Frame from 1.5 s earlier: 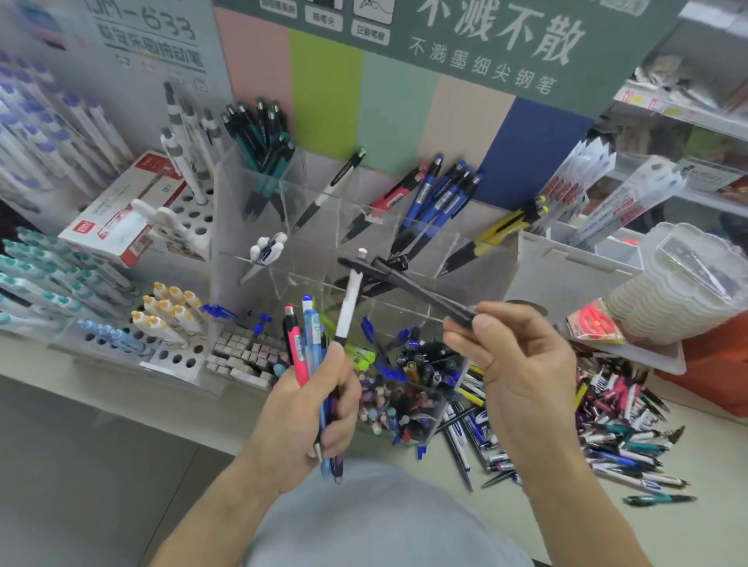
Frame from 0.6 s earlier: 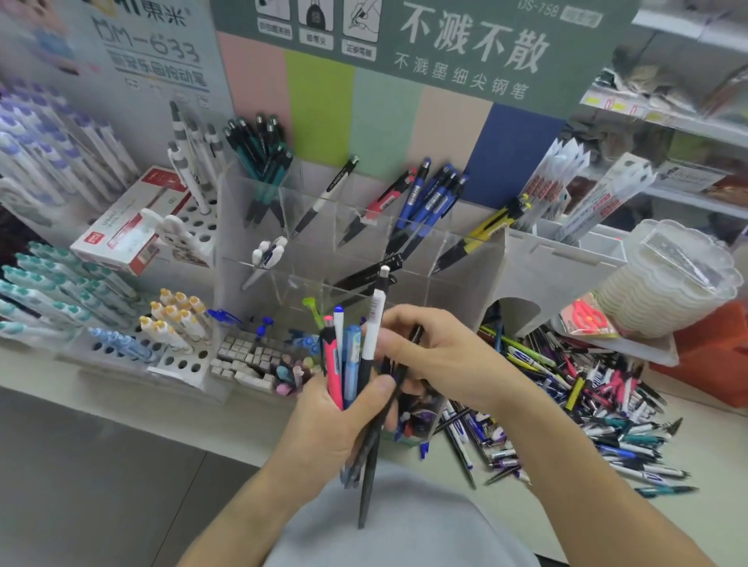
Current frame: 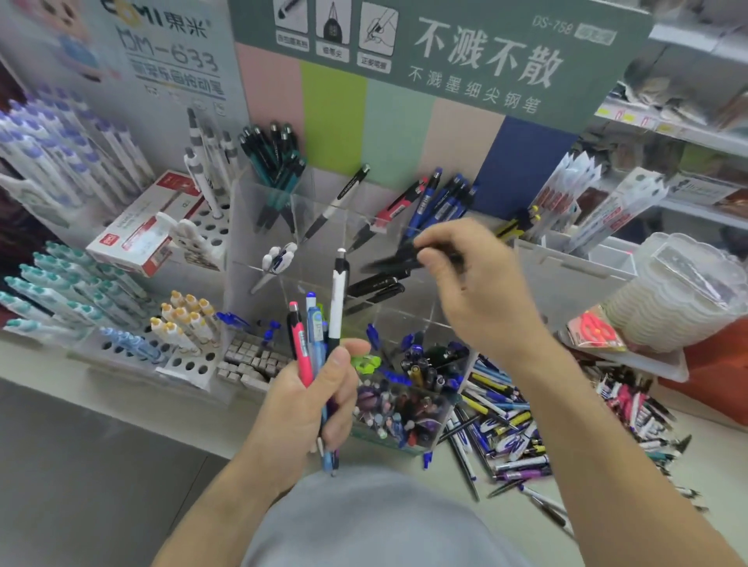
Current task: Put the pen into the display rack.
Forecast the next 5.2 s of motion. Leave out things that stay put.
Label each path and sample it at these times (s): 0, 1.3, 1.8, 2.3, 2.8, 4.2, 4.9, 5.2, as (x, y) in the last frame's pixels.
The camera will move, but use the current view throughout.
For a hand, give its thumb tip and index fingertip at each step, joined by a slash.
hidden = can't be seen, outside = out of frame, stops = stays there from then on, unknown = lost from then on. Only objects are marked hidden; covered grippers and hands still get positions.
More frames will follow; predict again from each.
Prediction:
pair of black pens: (403, 257) (384, 280) stops
white pen with black grip: (337, 306) (403, 135) (318, 203) stops
white pen with blue markings: (311, 306) (319, 295) (340, 301) (379, 254) (337, 360) (285, 255) stops
purple and black pen: hidden (342, 387) (350, 364) hidden hidden (371, 324) (482, 302) hidden
pink-red and black pen: (300, 351) (306, 340) (319, 338) (309, 356) (287, 332) (327, 299) (366, 295) (423, 272)
dark blue pen with black grip: hidden (329, 331) hidden hidden hidden (349, 290) (373, 268) (385, 258)
light blue translucent pen: (319, 357) (318, 372) (327, 367) (316, 381) (293, 351) (349, 297) (373, 261) (420, 252)
left hand: (346, 350)/(369, 350) (342, 337)/(370, 329) (344, 334)/(381, 350) (343, 365)/(362, 369) (336, 344)/(332, 356) (365, 292)/(382, 284) (372, 266)/(389, 305) (425, 264)/(412, 291)
right hand: (425, 252)/(416, 244) (437, 119)/(446, 113) (338, 251)/(334, 248) (440, 229)/(443, 236) (334, 316)/(342, 291) (375, 361)/(377, 355) (493, 294)/(507, 287) (491, 268)/(510, 255)

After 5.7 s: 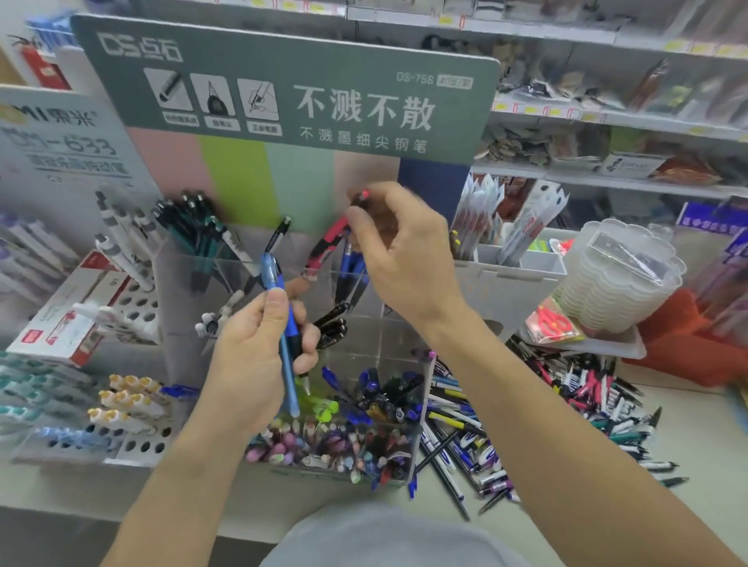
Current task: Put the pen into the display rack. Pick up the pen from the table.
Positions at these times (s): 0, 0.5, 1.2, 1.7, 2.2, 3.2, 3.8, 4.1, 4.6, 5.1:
pink-red and black pen: (334, 234) (320, 257) stops
dark blue pen with black grip: (289, 321) (345, 351) (371, 256) stops
light blue translucent pen: (280, 333) (332, 338) (374, 289) (295, 385) (268, 393) stops
bunch of assorted pens: (477, 423) (477, 423) (477, 423) (477, 423) (477, 423) (477, 423) (477, 423) (477, 423) (481, 434) (492, 441)
left hand: (279, 290)/(309, 297) (347, 319)/(365, 320) (365, 320)/(364, 296) (243, 397)/(242, 370) (269, 405)/(264, 374) (306, 402)/(300, 376) (466, 456)/(451, 426) (482, 423)/(456, 388) (470, 464)/(461, 405) (475, 460)/(467, 437)
right hand: (356, 211)/(357, 202) (357, 299)/(364, 294) (360, 294)/(361, 294) (317, 385)/(311, 369) (279, 407)/(270, 372) (407, 416)/(394, 403) (543, 512)/(544, 506) (551, 541)/(550, 498) (552, 518)/(554, 497) (561, 516)/(564, 520)

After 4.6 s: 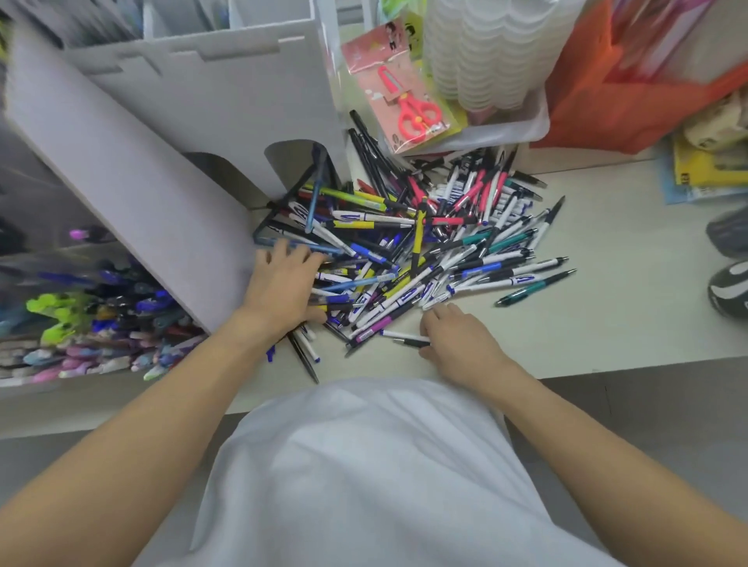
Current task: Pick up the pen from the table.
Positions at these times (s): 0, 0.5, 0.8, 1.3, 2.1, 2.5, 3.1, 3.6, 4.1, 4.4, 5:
bunch of assorted pens: (327, 286) (337, 291) (340, 277) (338, 312) (345, 326) (331, 346) (304, 346) (228, 389) (160, 432) (143, 421) (120, 407)
bunch of white pens with blue markings: hidden hidden hidden (361, 317) (372, 355) (363, 374) (358, 342) (314, 360) (277, 396) (245, 382) (247, 239)
bunch of yellow and black pens: hidden hidden hidden (339, 322) (339, 356) (330, 366) (305, 369) (269, 400) (210, 435) (200, 429) (179, 424)
left hand: (331, 314)/(321, 255) (336, 310)/(328, 288) (347, 287)/(337, 291) (365, 284)/(370, 299) (385, 326)/(388, 313) (373, 350)/(380, 327) (346, 324)/(372, 318) (304, 344)/(332, 320) (230, 388)/(281, 350) (221, 382)/(258, 335) (223, 377)/(243, 347)
right hand: (420, 343)/(427, 324) (426, 342)/(431, 343) (429, 312)/(423, 327) (362, 283)/(355, 285) (353, 231)/(373, 183) (338, 250)/(319, 264) (352, 288)/(357, 262) (292, 297)/(302, 260) (246, 335)/(251, 318) (233, 317)/(236, 311) (303, 195)/(303, 189)

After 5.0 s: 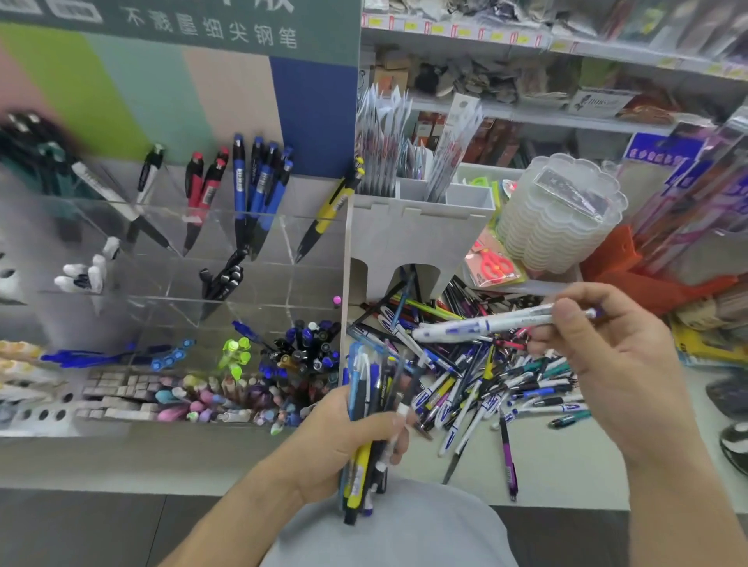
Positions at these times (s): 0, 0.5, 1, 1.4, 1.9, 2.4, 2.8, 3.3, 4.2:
bunch of assorted pens: (367, 430) (376, 418) (381, 426) (401, 452) (386, 446) (385, 454) (388, 455) (402, 456) (379, 438)
bunch of white pens with blue markings: (497, 324) (409, 386) (411, 430) (435, 456) (480, 414) (449, 395) (486, 374) (473, 370) (553, 343)
bunch of yellow and black pens: (359, 468) (382, 451) (379, 465) (391, 492) (367, 487) (370, 489) (372, 492) (374, 494) hidden
left hand: (412, 427)/(414, 408) (422, 393)/(404, 381) (431, 408)/(410, 394) (448, 435)/(456, 424) (433, 440)/(432, 418) (422, 462)/(442, 451) (429, 444)/(429, 432) (452, 448)/(438, 434) (432, 411)/(423, 407)
right hand: (561, 305)/(556, 302) (427, 422)/(440, 427) (405, 453)/(413, 432) (438, 387)/(429, 395) (477, 360)/(468, 378) (402, 378)/(398, 385) (482, 318)/(457, 337) (420, 359)/(414, 360) (528, 292)/(521, 311)

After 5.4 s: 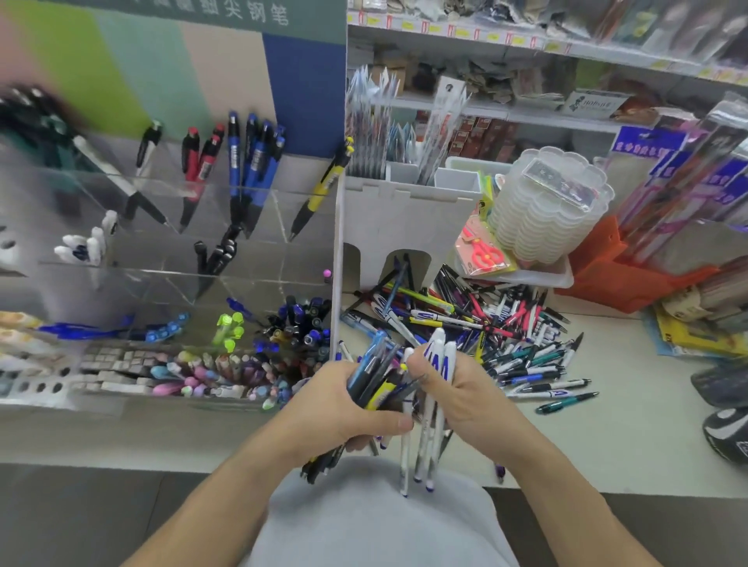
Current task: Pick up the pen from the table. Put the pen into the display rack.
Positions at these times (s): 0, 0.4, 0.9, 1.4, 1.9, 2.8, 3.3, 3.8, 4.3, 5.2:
bunch of assorted pens: (356, 403) (215, 383) (51, 403) (30, 361) (42, 359) (77, 397) (140, 406) (191, 418) (224, 403) (260, 406)
bunch of white pens with blue markings: (430, 407) (375, 249) (56, 133) (85, 232) (67, 235) stops
bunch of yellow and black pens: (381, 392) (226, 345) (53, 365) (31, 325) (45, 322) (100, 377) (142, 412) (218, 415) (245, 397) (340, 348)
left hand: (414, 423)/(390, 411) (262, 342)/(261, 352) (88, 349)/(98, 365) (58, 312)/(67, 321) (68, 307)/(80, 313) (96, 385)/(144, 358) (175, 364)/(220, 364) (217, 379)/(250, 364) (197, 336)/(263, 340) (294, 383)/(299, 368)
right hand: (407, 349)/(404, 390) (376, 180)/(351, 220) (14, 73)/(8, 104) (29, 207)/(42, 210) (48, 226)/(71, 186) (115, 330)/(113, 311) (171, 325)/(192, 306) (210, 381)/(253, 363) (227, 434)/(224, 387) (311, 348)/(301, 348)

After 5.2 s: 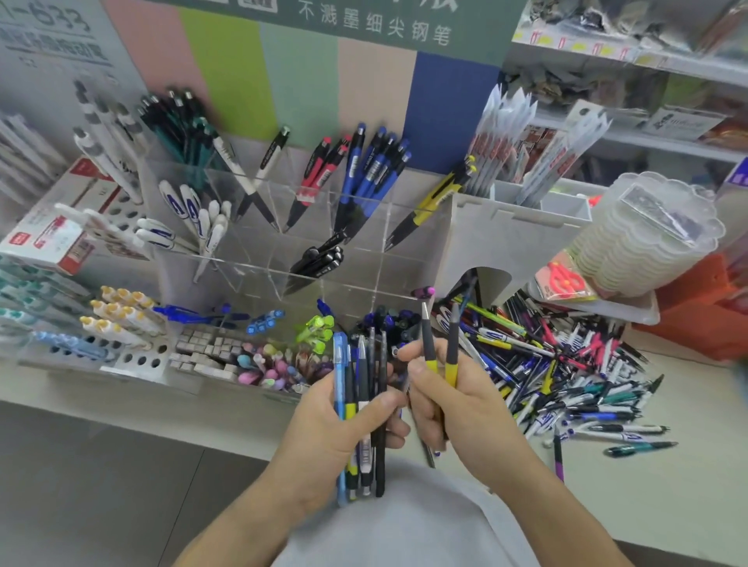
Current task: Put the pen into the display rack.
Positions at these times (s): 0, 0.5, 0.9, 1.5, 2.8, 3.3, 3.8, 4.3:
bunch of assorted pens: (360, 415) (381, 436) (385, 438) (388, 433) (367, 385) (320, 284) (370, 335) (370, 353)
bunch of yellow and black pens: (441, 368) (426, 373) (421, 380) (430, 382) (431, 436) (432, 289) (459, 170) (434, 181)
left hand: (397, 399)/(395, 381) (392, 413)/(412, 371) (386, 404)/(405, 369) (386, 382)/(403, 354) (402, 357)/(421, 362) (381, 270)/(376, 274) (396, 296)/(415, 284) (398, 318)/(419, 304)
right hand: (411, 364)/(400, 363) (381, 388)/(380, 358) (371, 407)/(369, 349) (398, 382)/(400, 381) (412, 425)/(389, 437) (456, 261)/(434, 276) (453, 166)/(464, 146) (451, 159)/(494, 127)

